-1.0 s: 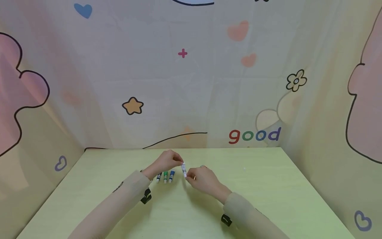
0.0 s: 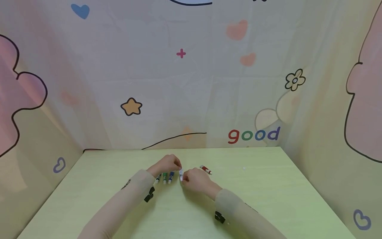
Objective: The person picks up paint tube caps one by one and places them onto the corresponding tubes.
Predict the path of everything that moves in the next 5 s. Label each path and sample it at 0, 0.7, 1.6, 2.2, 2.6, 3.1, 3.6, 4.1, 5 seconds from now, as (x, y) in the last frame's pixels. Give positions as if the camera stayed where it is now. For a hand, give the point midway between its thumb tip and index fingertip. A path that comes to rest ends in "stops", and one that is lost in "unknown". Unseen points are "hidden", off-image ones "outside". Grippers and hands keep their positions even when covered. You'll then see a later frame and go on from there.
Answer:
left hand: (183, 166) (182, 167) (181, 166) (181, 166) (183, 166) (185, 170) (197, 167) (206, 165) (209, 170)
right hand: (186, 178) (184, 179) (184, 179) (185, 179) (196, 178) (219, 178) (238, 175) (251, 171) (244, 164)

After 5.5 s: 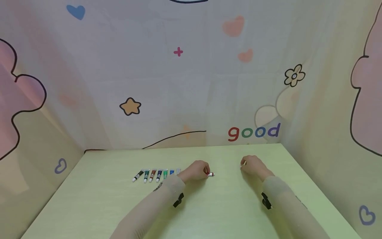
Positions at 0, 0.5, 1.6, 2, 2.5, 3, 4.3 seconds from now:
red paint tube: (208, 174) (208, 173) (201, 129) (188, 127) (170, 143) (170, 150) (190, 169)
small white tube cap: hidden hidden (236, 134) (233, 132) (235, 140) (226, 149) (205, 168)
left hand: (209, 172) (209, 171) (204, 130) (193, 127) (177, 142) (177, 149) (197, 167)
right hand: (240, 163) (241, 164) (235, 133) (233, 131) (235, 139) (226, 148) (207, 167)

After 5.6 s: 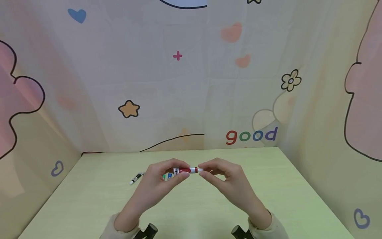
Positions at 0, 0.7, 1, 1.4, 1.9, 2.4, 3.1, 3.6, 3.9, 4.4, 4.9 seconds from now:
small white tube cap: (201, 170) (203, 171) (202, 170) (200, 169) (204, 170) (205, 168) (204, 172) (201, 176) (197, 180) (193, 181) (194, 175)
left hand: (192, 168) (197, 171) (195, 169) (193, 167) (198, 171) (195, 171) (195, 172) (188, 165) (188, 162) (190, 159) (190, 155)
right hand: (201, 169) (203, 167) (202, 166) (199, 168) (203, 168) (205, 167) (204, 170) (202, 175) (198, 179) (195, 180) (197, 175)

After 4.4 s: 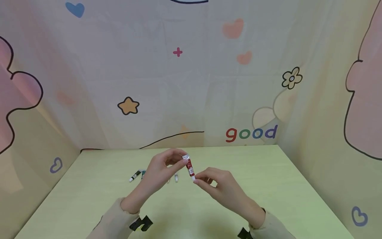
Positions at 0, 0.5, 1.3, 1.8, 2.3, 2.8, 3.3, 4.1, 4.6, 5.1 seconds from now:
red paint tube: (190, 167) (191, 164) (189, 163) (188, 165) (188, 168) (186, 172) stops
small white tube cap: (193, 179) (194, 173) (191, 170) (188, 173) (189, 174) (185, 178) stops
left hand: (190, 156) (190, 153) (191, 154) (191, 156) (190, 158) (189, 163) (188, 164) stops

